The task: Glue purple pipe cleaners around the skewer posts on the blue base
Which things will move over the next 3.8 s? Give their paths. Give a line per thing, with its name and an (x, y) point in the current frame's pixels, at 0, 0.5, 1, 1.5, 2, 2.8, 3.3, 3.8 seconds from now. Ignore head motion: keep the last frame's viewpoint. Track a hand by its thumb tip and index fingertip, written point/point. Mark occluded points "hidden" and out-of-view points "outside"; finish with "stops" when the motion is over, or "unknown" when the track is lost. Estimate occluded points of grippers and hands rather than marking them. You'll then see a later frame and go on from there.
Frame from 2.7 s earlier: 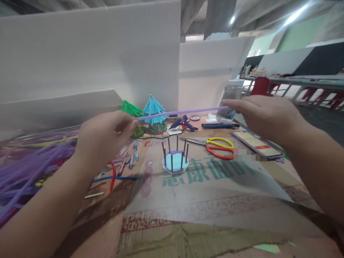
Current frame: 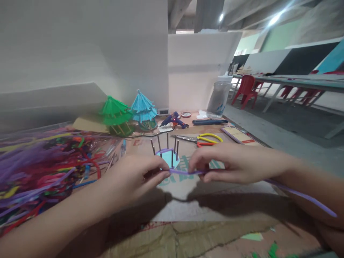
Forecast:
long purple pipe cleaner: (253, 178) (221, 183) (206, 176) stops
dark blue hot glue gun: (174, 119) (174, 119) (174, 119) (172, 119) (182, 109) (185, 120) (189, 135) (187, 137)
left hand: (166, 172)/(166, 178) (164, 162)/(158, 160) (150, 153)/(149, 153) (153, 150)/(152, 143) (151, 155)/(151, 154) (153, 161)/(154, 164) stops
right hand: (205, 184)/(190, 178) (202, 182)/(198, 172) (197, 144)/(199, 144) (178, 129)/(177, 120) (182, 118)/(184, 117) unknown

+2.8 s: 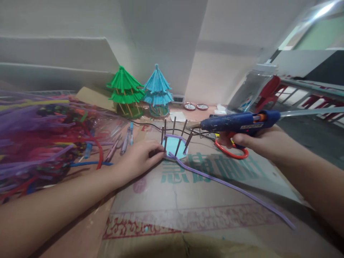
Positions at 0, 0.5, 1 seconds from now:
dark blue hot glue gun: (218, 110) (236, 131) (233, 133)

